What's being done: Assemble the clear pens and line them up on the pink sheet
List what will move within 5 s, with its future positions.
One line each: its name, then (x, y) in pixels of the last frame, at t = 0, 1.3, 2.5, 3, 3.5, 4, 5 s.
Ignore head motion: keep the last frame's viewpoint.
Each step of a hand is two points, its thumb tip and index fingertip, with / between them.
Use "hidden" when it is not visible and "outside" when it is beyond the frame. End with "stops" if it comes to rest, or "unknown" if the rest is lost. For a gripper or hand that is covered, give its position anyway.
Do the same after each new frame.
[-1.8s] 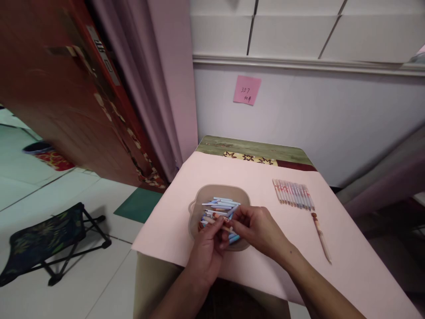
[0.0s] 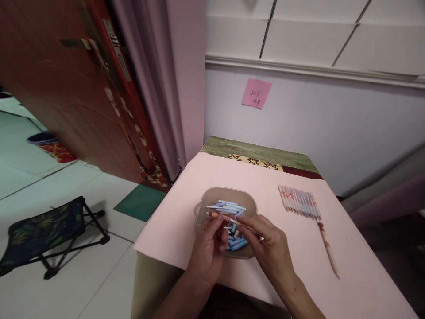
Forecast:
peach pen with orange patterned top: (226, 218) (245, 229) (239, 230) (244, 232) (279, 218) (276, 220) (247, 232)
left hand: (224, 215)/(225, 217) (230, 216)/(227, 215) (229, 219)/(231, 218) (236, 221)/(229, 216) (207, 210)/(210, 212) (221, 222)/(221, 230) (219, 198)/(221, 201)
right hand: (243, 228)/(237, 219) (246, 235)/(247, 223) (248, 238)/(247, 236) (244, 241)/(242, 243) (264, 226)/(258, 228) (260, 232)/(254, 233) (243, 243)/(240, 248)

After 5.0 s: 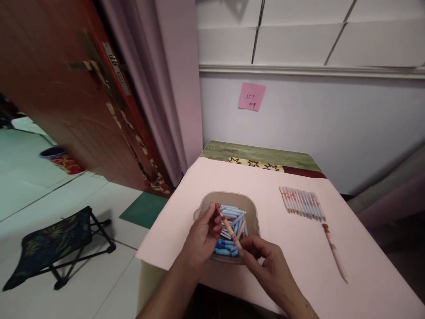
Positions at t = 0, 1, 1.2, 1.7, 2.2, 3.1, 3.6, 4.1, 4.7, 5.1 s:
beige plastic tub of pen parts: (228, 226) (228, 226) (228, 226) (228, 226) (228, 226) (237, 208) (234, 213) stops
peach pen with orange patterned top: (234, 239) (262, 239) (317, 230) (329, 239) (331, 239) stops
left hand: (216, 204)/(218, 207) (237, 213)/(234, 206) (219, 221)/(213, 212) (212, 228)/(209, 220) (197, 225)/(186, 217) (228, 211)/(225, 208) (207, 195)/(203, 195) (207, 184)/(206, 185) (217, 189)/(217, 190) (234, 192)/(232, 191)
right hand: (240, 249)/(238, 253) (267, 249)/(265, 248) (319, 249)/(318, 247) (335, 250)/(333, 253) (338, 249)/(342, 252) (316, 230)/(315, 231) (246, 199)/(244, 203) (242, 197)/(241, 200) (245, 204)/(245, 206) (256, 195)/(254, 194)

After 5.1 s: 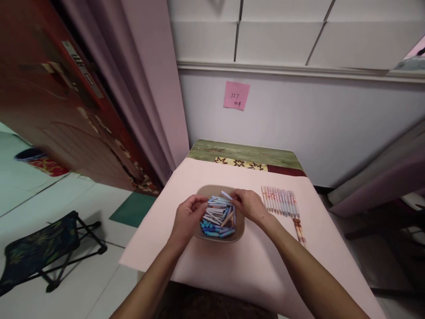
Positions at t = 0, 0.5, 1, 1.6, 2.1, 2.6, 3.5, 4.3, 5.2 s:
pale peach pen barrel: hidden hidden (183, 207) (177, 215) (181, 214) (175, 216) (187, 207) (199, 215) (204, 219)
thin white pen refill: hidden hidden hidden hidden hidden hidden (221, 207) (229, 201) (220, 203)
left hand: (208, 203)/(207, 201) (195, 214)/(198, 200) (183, 210)/(188, 200) (178, 203)/(184, 204) (181, 208)/(185, 209) (174, 210)/(178, 210) (188, 207)/(190, 207) (201, 217)/(203, 216) (205, 222)/(209, 217)
right hand: (233, 202)/(232, 200) (229, 208)/(226, 208) (221, 209)/(219, 206) (219, 204)/(220, 207) (212, 205)/(215, 208) (208, 207)/(215, 209) (219, 203)/(220, 205) (229, 199)/(227, 204) (215, 206)/(214, 207)

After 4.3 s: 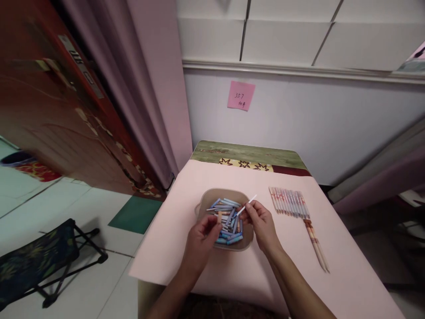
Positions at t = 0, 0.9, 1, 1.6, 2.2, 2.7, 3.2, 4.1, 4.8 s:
pale peach pen barrel: (218, 221) (224, 225) (223, 225) (190, 221) (192, 227) (182, 227) (189, 227) (192, 222) (196, 223)
thin white pen refill: (247, 205) (240, 208) (232, 214) hidden hidden hidden hidden hidden hidden
orange patterned pen upper section: hidden hidden hidden hidden hidden hidden hidden (204, 212) (214, 219)
left hand: (221, 224)/(222, 222) (226, 229)/(229, 223) (225, 229)/(227, 223) (194, 221)/(197, 222) (209, 222)/(208, 224) (198, 220)/(201, 222) (204, 222)/(204, 223) (211, 216)/(209, 213) (219, 224)/(215, 217)
right hand: (248, 203)/(244, 208) (237, 212)/(234, 212) (231, 217)/(228, 215) (241, 218)/(240, 218) (225, 212)/(226, 214) (221, 212)/(224, 214) (226, 212)/(230, 212) (230, 222)/(229, 226) (227, 214)/(225, 209)

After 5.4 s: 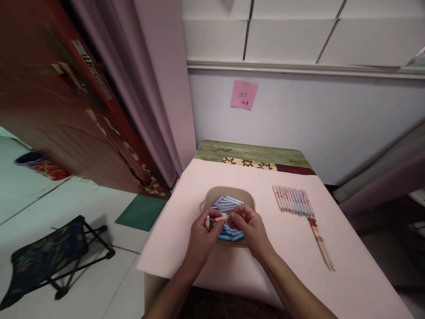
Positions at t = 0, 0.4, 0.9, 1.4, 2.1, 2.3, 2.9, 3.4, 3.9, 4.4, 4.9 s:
pale peach pen barrel: (208, 222) (213, 228) (211, 227) (195, 222) (193, 223) (192, 223) (191, 224) (191, 224) (195, 223) (203, 229) (197, 229)
orange patterned pen upper section: (220, 219) (229, 222) (226, 221) (211, 212) (208, 213) (208, 213) (206, 214) (206, 215) (210, 215) (217, 221) (212, 220)
left hand: (225, 221)/(222, 218) (231, 227)/(231, 223) (230, 226)/(229, 221) (214, 220)/(213, 215) (210, 220)/(210, 215) (210, 220)/(209, 215) (209, 220)/(207, 216) (209, 221)/(209, 217) (212, 222)/(212, 217) (220, 228)/(220, 223) (213, 226)/(213, 221)
right hand: (231, 214)/(233, 214) (239, 206)/(237, 210) (232, 214)/(229, 212) (249, 205)/(248, 207) (232, 214)/(230, 213) (244, 206)/(242, 207) (229, 213)/(223, 211) (222, 216)/(222, 219) (236, 201)/(236, 201) (219, 213)/(219, 212) (231, 205)/(229, 204)

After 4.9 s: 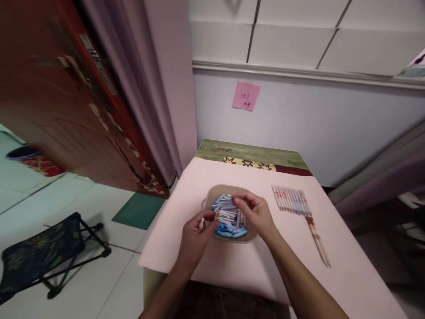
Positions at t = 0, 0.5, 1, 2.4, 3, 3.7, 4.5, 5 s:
pale peach pen barrel: (202, 223) (197, 219) (204, 212) (221, 220) (211, 214) (213, 213) (214, 213) (216, 214)
orange patterned pen upper section: (216, 215) (214, 212) (229, 208) (235, 218) (231, 218) (232, 219) stops
left hand: (218, 221)/(218, 217) (219, 218)/(217, 214) (210, 216)/(213, 213) (220, 224)/(225, 217) (220, 215)/(216, 212) (219, 213)/(218, 211) (224, 216)/(225, 213) (226, 217)/(226, 216)
right hand: (236, 200)/(233, 200) (215, 229)/(217, 214) (231, 213)/(229, 209) (242, 217)/(238, 216) (239, 222)/(239, 221) (236, 225)/(238, 216) (234, 225)/(235, 223) (234, 225)/(232, 227)

